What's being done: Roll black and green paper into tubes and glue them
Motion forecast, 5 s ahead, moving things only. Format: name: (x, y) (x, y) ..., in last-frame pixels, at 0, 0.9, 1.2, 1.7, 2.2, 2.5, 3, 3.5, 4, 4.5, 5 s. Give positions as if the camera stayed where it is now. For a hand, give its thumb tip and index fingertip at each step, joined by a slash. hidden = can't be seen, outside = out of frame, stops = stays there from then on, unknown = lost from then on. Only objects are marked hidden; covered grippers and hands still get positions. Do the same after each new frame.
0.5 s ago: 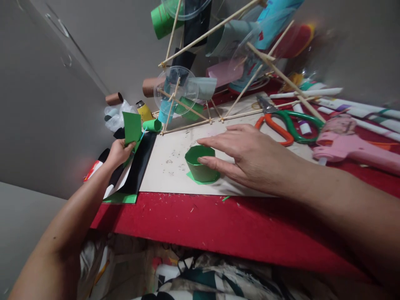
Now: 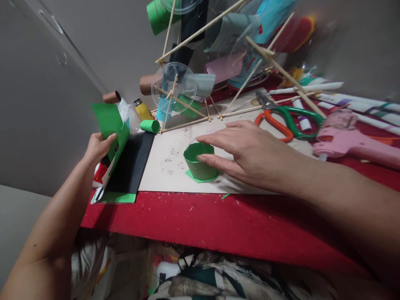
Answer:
green paper tube with base: (201, 163) (201, 163) (201, 163) (199, 164) (201, 170) (207, 168) (209, 151) (205, 153) (207, 155) stops
flat green paper strip: (110, 125) (154, 155) (154, 157) stops
stack of white, black and blue paper sheets: (111, 168) (115, 182) stops
left hand: (118, 136)/(116, 140) (135, 164)/(143, 154) (143, 173)/(150, 156) (208, 185)/(196, 145) (207, 185)/(202, 154) (206, 187)/(196, 151) (182, 159)/(178, 142) (181, 157)/(190, 166) (187, 165)/(198, 161) (186, 166)/(197, 157) (188, 173)/(190, 152)
right hand: (200, 157)/(196, 145) (200, 154)/(196, 141) (198, 152)/(192, 138) (184, 162)/(173, 135) (185, 173)/(173, 154) (198, 163)/(184, 151) (199, 155)/(207, 159) (195, 161)/(199, 169) (195, 164)/(197, 172) (194, 165)/(197, 173) (192, 168)/(203, 180)

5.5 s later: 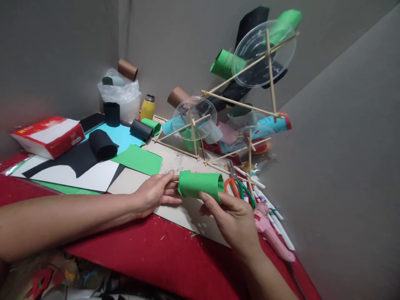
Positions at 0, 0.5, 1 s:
green paper tube with base: (200, 185) (201, 186) (207, 192)
left hand: (178, 170)/(187, 180) (180, 171)/(189, 182) (196, 216)/(201, 180)
right hand: (201, 194)/(203, 213) (201, 193)/(202, 211) (208, 199)/(216, 212)

